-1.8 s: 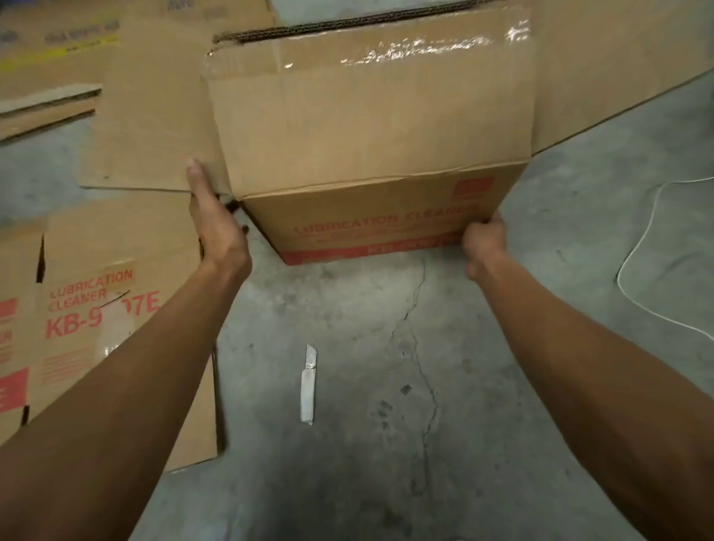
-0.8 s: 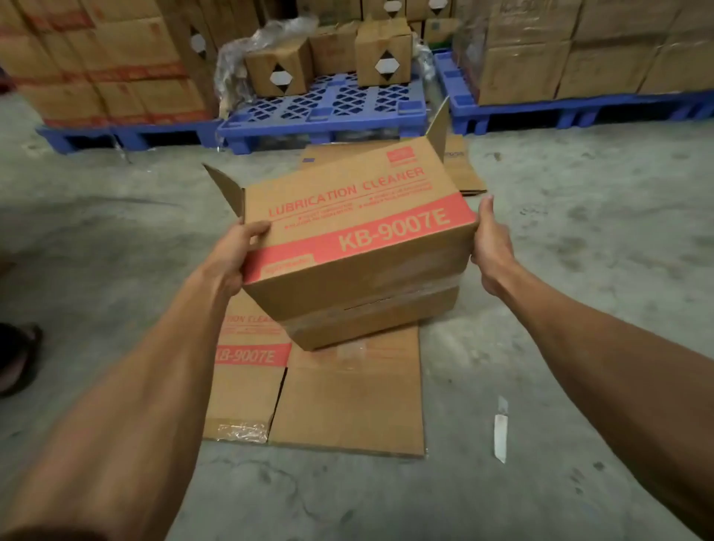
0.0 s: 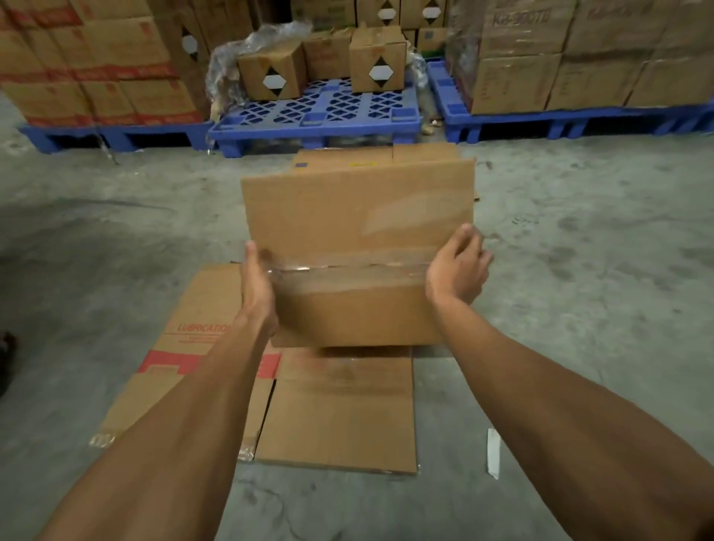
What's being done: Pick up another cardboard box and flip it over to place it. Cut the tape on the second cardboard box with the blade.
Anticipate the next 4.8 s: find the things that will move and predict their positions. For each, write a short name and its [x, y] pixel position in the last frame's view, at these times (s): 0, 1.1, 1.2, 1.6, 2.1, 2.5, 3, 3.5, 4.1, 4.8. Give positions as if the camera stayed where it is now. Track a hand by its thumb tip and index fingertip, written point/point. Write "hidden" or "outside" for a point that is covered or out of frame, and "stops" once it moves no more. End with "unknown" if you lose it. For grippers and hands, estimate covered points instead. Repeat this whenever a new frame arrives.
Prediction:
cardboard box with red print: [357, 254] [425, 302] [429, 304] [423, 306] [419, 303] [420, 300] [423, 311] stops
blade with white handle: [493, 452] [493, 452] [493, 452] [493, 452] [492, 440] [561, 431] [483, 260] [362, 268] [339, 264] [366, 270]
left hand: [256, 237]/[274, 253] [364, 278]/[333, 263] [367, 274]/[356, 254] [482, 290]/[475, 265] [494, 293]/[479, 266] [493, 289]/[482, 265] [347, 275]/[316, 282] [337, 281]/[324, 292] [329, 277]/[322, 291] [326, 278]/[324, 297]
right hand: [470, 229]/[470, 229] [478, 265]/[496, 254] [484, 270]/[501, 259] [555, 316]/[529, 327] [491, 443]/[503, 441] [555, 434]/[551, 420] [491, 263]/[484, 264] [365, 267]/[353, 262] [344, 257]/[332, 260] [378, 262]/[369, 271]

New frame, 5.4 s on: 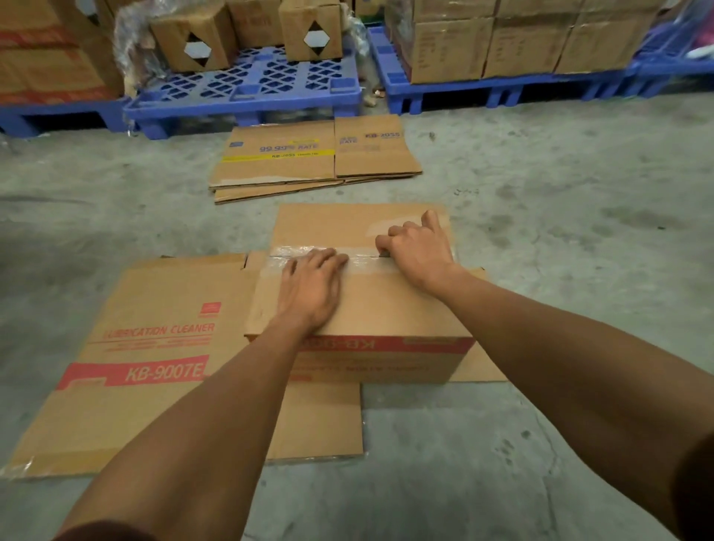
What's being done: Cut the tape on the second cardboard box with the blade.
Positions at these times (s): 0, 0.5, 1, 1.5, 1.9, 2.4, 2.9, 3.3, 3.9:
blade with white handle: [384, 253] [464, 254] [485, 258] hidden hidden hidden [477, 258] [479, 255] [478, 263]
left hand: [337, 269]/[343, 253] [350, 268]/[350, 253] [427, 279]/[434, 260] [432, 285]/[432, 263] [433, 286]/[433, 265] [432, 285]/[433, 265] [433, 284]/[433, 262] [437, 282]/[436, 254] [453, 290]/[432, 261]
right hand: [395, 242]/[387, 248] [481, 248]/[460, 250] [505, 261]/[479, 256] [476, 254]/[470, 245] [472, 249]/[466, 242] [477, 251]/[462, 248] [479, 262]/[466, 256] [477, 255]/[466, 247] [475, 264]/[463, 262]

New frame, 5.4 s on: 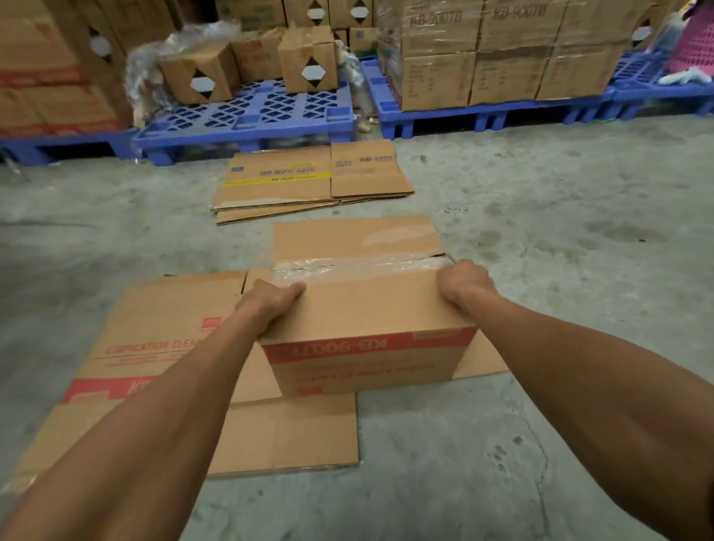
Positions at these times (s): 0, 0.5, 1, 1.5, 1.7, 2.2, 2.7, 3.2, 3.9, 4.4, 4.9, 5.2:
cardboard box with red print: [366, 303] [425, 308] [405, 305] [408, 302] [427, 289] [447, 258] stops
blade with white handle: hidden [522, 287] [464, 242] [432, 257] [437, 257] [473, 258] [479, 276] [510, 309] [508, 285] [498, 287] stops
left hand: [307, 280]/[274, 298] [354, 254]/[325, 241] [347, 279]/[322, 285] [378, 342]/[385, 269] [414, 320]/[399, 265] [443, 291]/[446, 265] [443, 288]/[445, 264] stops
right hand: [447, 269]/[455, 276] [511, 304]/[526, 297] [467, 249]/[465, 243] [441, 253]/[444, 259] [440, 252]/[441, 248] [486, 260]/[472, 254] [493, 276]/[483, 278] [516, 307]/[510, 302] [520, 282]/[517, 274] [507, 282]/[504, 279] [503, 278]/[501, 279] [499, 278]/[497, 282]

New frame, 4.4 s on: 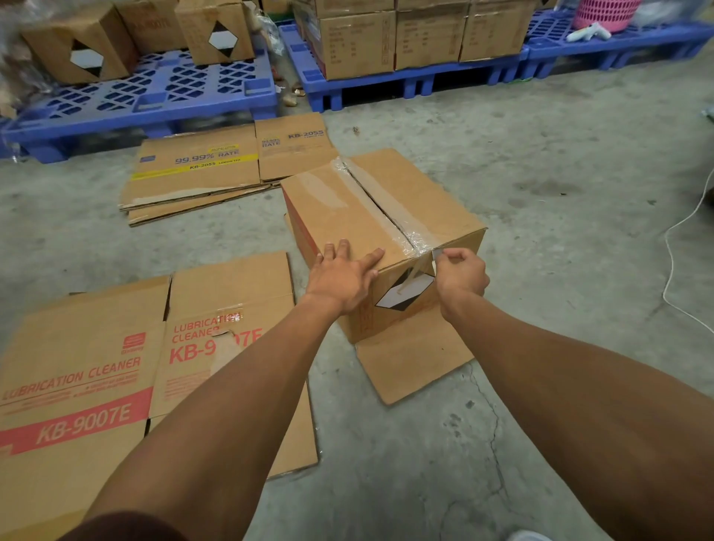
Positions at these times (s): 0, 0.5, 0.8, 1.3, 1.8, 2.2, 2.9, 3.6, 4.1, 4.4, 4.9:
cardboard box with red print: [382, 243] [382, 243] [382, 242] [382, 242] [379, 242] [380, 241] [377, 241] [374, 236] [374, 240] [368, 237] [362, 249]
blade with white handle: [436, 260] [433, 261] [432, 264] [427, 260] [424, 259] [420, 263] [422, 270] [405, 266] [404, 256] [401, 256] [389, 410]
left hand: [375, 267]/[379, 244] [375, 266]/[379, 244] [376, 267]/[380, 245] [373, 266]/[375, 243] [359, 267]/[370, 255] [355, 268]/[366, 257] [384, 263]/[364, 246] [365, 262]/[366, 257] [352, 234]/[363, 177] [297, 227]/[292, 228] [289, 279]/[285, 261]
right hand: [444, 254]/[441, 251] [439, 251]/[438, 252] [436, 251]/[435, 255] [430, 252]/[430, 250] [430, 250]/[428, 247] [425, 254]/[422, 252] [418, 256]/[416, 252] [407, 254]/[408, 255] [412, 248]/[411, 243] [413, 252]/[409, 242] [390, 390]/[390, 394]

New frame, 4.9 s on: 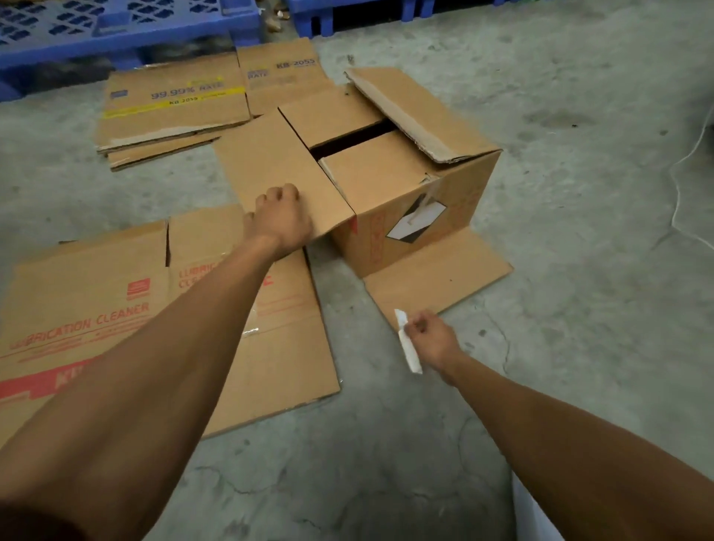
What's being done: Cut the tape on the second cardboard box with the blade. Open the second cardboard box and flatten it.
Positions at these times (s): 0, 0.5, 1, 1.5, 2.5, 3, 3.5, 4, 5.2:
cardboard box with red print: [379, 178] [375, 183] [379, 171] [406, 168] [431, 164] [451, 120] [365, 224] [355, 216] [327, 235]
blade with white handle: [408, 341] [395, 386] stops
left hand: [304, 213]/[296, 194] [332, 217]/[347, 189] [340, 182]/[337, 171] [389, 167]/[377, 145] [386, 237]/[415, 187] [440, 157]/[448, 139] [394, 233]/[353, 253] [346, 191]/[331, 197] [226, 187]/[209, 160]
right hand: [408, 323]/[408, 326] [405, 288]/[405, 291] [406, 178]/[447, 185] [456, 160]/[482, 158] [507, 176]/[501, 193] [557, 148]/[550, 173] [452, 167]/[462, 192] [403, 182]/[401, 167] [314, 129]/[298, 85]

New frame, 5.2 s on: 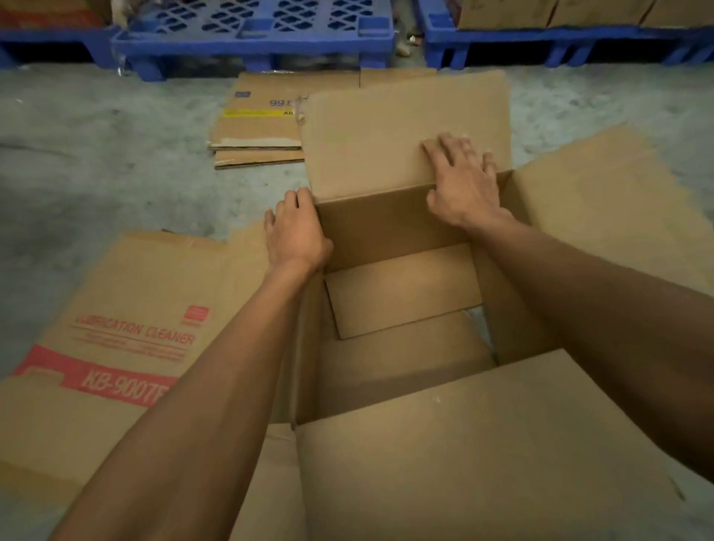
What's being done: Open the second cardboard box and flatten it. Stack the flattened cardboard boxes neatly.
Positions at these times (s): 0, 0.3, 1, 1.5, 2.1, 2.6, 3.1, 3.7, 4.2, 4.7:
cardboard box with red print: [413, 318] [411, 309] [455, 327] [477, 240] [446, 340] [360, 345] [348, 354] [348, 366] [363, 369] [268, 338]
left hand: [318, 237]/[308, 203] [313, 221]/[312, 186] [312, 202]/[286, 200] [258, 150]/[241, 156] [292, 333]/[316, 263] [272, 311]/[217, 261] [328, 407]/[309, 365] [321, 480]/[287, 488] [260, 459]/[257, 463] [104, 386]/[95, 376]
right hand: [433, 192]/[430, 140] [422, 201]/[413, 175] [559, 169]/[563, 160] [675, 119]/[650, 105] [615, 291]/[584, 254] [446, 274]/[455, 236] [376, 400]/[368, 355] [442, 445]/[466, 432] [530, 437]/[497, 438] [411, 438]/[388, 431]

